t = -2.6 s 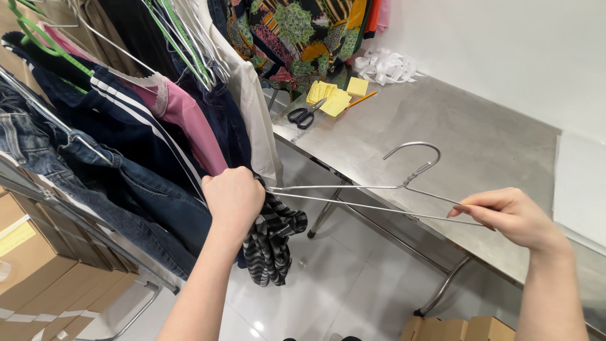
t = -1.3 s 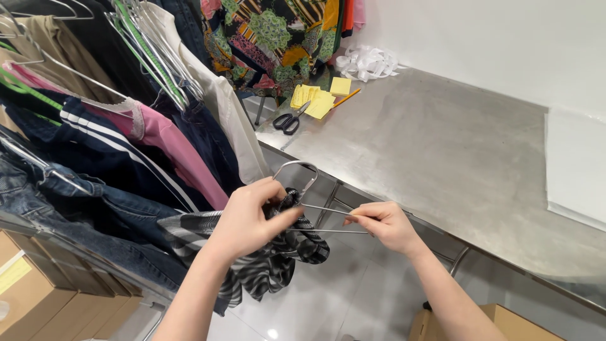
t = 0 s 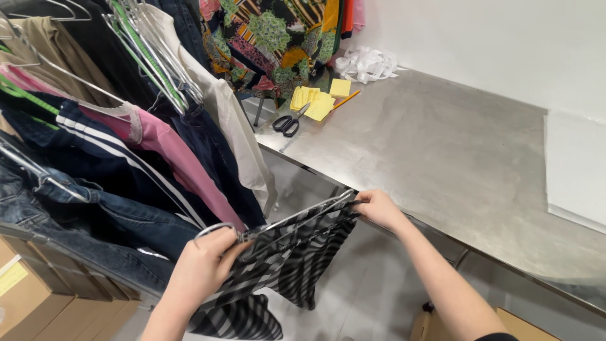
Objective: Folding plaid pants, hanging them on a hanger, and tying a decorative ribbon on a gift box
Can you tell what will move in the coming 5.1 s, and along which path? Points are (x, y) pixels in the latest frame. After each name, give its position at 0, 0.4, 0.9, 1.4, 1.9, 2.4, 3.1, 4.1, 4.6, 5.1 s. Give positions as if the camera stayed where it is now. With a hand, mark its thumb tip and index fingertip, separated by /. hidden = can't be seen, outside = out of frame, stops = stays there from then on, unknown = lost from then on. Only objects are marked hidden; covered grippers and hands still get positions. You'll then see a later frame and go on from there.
silver wire hanger: (260, 232) (274, 235) (285, 233) (275, 233) (302, 215) (341, 192) (372, 124) (225, 4) outside (154, 2)
black and white plaid pants: (289, 260) (293, 259) (307, 252) (292, 260) (306, 265) (335, 251) (368, 193) (256, 82) (219, 65) (211, 82)
bunch of empty silver and green hangers: (153, 57) (153, 57) (153, 57) (153, 57) (153, 57) (153, 57) (155, 27) (149, 29) (119, 35) (115, 52)
left hand: (248, 242)/(221, 255) (258, 249)/(241, 260) (284, 236)/(263, 246) (276, 234)/(255, 245) (246, 231)/(239, 237) (248, 211)/(243, 196) (190, 73)/(156, 77) (160, 35)/(111, 5) (135, 53)/(90, 31) (126, 57)/(77, 41)
right hand: (353, 208)/(355, 212) (361, 194)/(363, 196) (334, 206)/(341, 209) (338, 228)/(335, 221) (371, 212)/(364, 214) (414, 205)/(407, 205) (433, 156)/(429, 158) (264, 41)/(270, 47) (218, 17)/(229, 23) (198, 32)/(211, 36)

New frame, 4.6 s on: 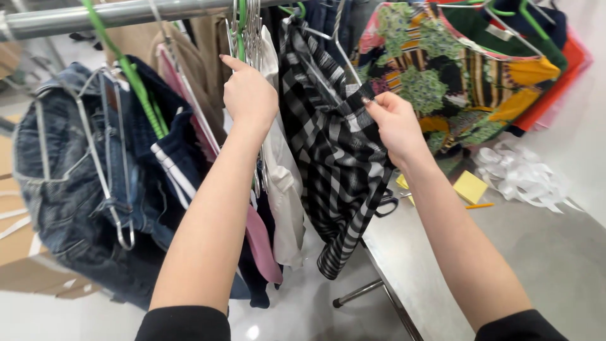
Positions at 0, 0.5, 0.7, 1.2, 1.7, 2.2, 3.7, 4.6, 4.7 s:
silver wire hanger: (336, 47) (300, 55) (299, 57) (302, 61) (293, 83) hidden hidden hidden hidden
black and white plaid pants: (333, 147) (321, 154) (320, 153) (321, 152) (320, 290) stops
bunch of empty silver and green hangers: (246, 71) (233, 86) (235, 87) (246, 94) (227, 117) (227, 117) hidden hidden hidden
left hand: (252, 94)/(219, 58) (241, 95)/(203, 64) (244, 97)/(206, 65) (272, 100)/(216, 71) (291, 163)/(260, 126) (327, 235)/(321, 199) outside outside outside
right hand: (365, 98)/(374, 113) (331, 100)/(343, 113) (328, 105)/(340, 118) (319, 116)/(335, 108) (303, 152)/(320, 114) (333, 228)/(347, 199) outside outside outside

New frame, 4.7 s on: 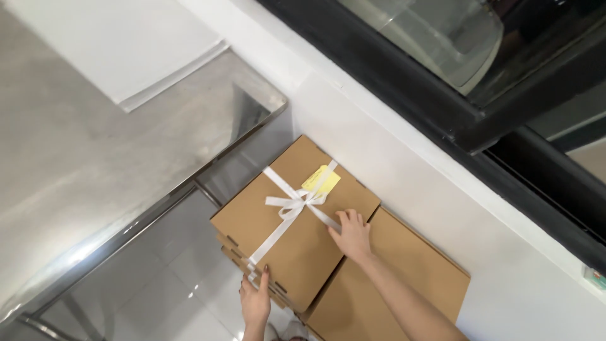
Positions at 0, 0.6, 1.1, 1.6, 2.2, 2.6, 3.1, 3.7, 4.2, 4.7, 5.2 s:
brown cardboard gift box with yellow note: (295, 218) (300, 213) (275, 225) (251, 237) (253, 263) outside outside outside outside outside outside
white gift ribbon with bow: (300, 201) (304, 203) (281, 219) (261, 232) (257, 245) (242, 312) outside outside outside outside outside
left hand: (265, 268)/(245, 275) (273, 254)/(244, 261) (243, 267)/(216, 271) (211, 284)/(204, 280) (209, 316)/(202, 308) outside outside unknown
right hand: (330, 228)/(337, 216) (310, 211)/(315, 214) (287, 224)/(288, 227) (286, 213)/(294, 204) (303, 218)/(310, 214) (315, 297)/(307, 275) outside outside outside outside outside

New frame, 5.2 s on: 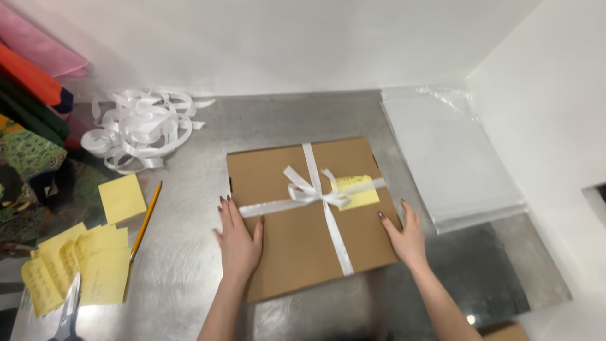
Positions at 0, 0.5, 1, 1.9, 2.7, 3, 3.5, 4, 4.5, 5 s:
white gift ribbon with bow: (320, 197) (323, 191) (322, 187) (327, 180) (323, 188) (322, 185) (324, 186) (327, 190) stops
left hand: (261, 220)/(229, 201) (296, 189)/(283, 167) (297, 188)/(283, 167) (296, 189)/(281, 169) (295, 190)/(280, 169) (296, 191)/(281, 168) (297, 193)/(290, 176) (322, 197)/(313, 195) (320, 193)/(316, 196) (325, 183)/(320, 193)
right hand: (382, 214)/(402, 203) (331, 178)/(337, 180) (328, 173)/(340, 176) (360, 104)/(366, 98) (303, 172)/(306, 174) (296, 118)/(293, 121) (334, 176)/(334, 172) (335, 199)/(338, 192) (339, 197)/(339, 195) (338, 192)/(338, 193)

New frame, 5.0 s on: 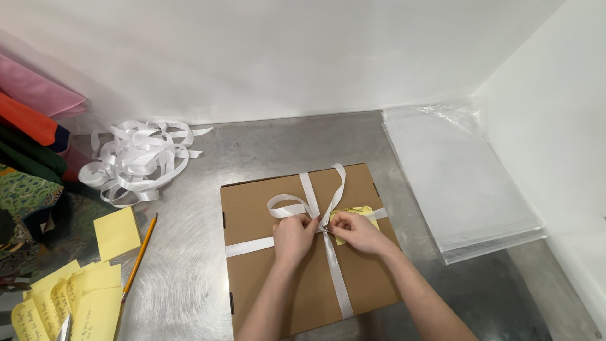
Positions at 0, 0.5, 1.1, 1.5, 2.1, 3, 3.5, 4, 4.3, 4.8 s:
white gift ribbon with bow: (323, 227) (319, 226) (319, 226) (321, 224) (322, 221) (321, 215) (321, 213) (320, 211) (319, 209) (320, 214)
left hand: (316, 221)/(312, 230) (314, 222)/(313, 229) (312, 223)/(310, 228) (314, 225)/(313, 227) (313, 228)/(315, 209) (316, 225)/(319, 224) (317, 222)/(319, 222) (318, 215)/(316, 216) stops
right hand: (331, 231)/(331, 231) (322, 226)/(322, 229) (326, 221)/(326, 224) (328, 219)/(329, 223) (329, 216)/(329, 219) (322, 213)/(324, 216) (320, 213)/(322, 214) (319, 209)/(320, 209) (323, 207)/(320, 202) (330, 220)/(327, 219)

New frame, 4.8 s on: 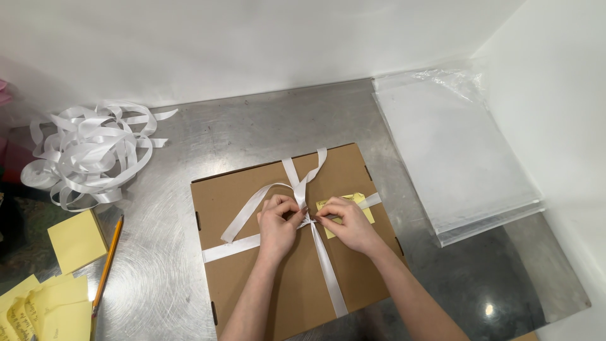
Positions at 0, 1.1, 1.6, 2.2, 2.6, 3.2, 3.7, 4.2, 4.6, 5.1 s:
left hand: (306, 212)/(302, 217) (304, 229)/(298, 239) (309, 229)/(304, 239) (313, 228)/(305, 238) (311, 227)/(305, 236) (311, 231)/(305, 234) (311, 232)/(305, 235) stops

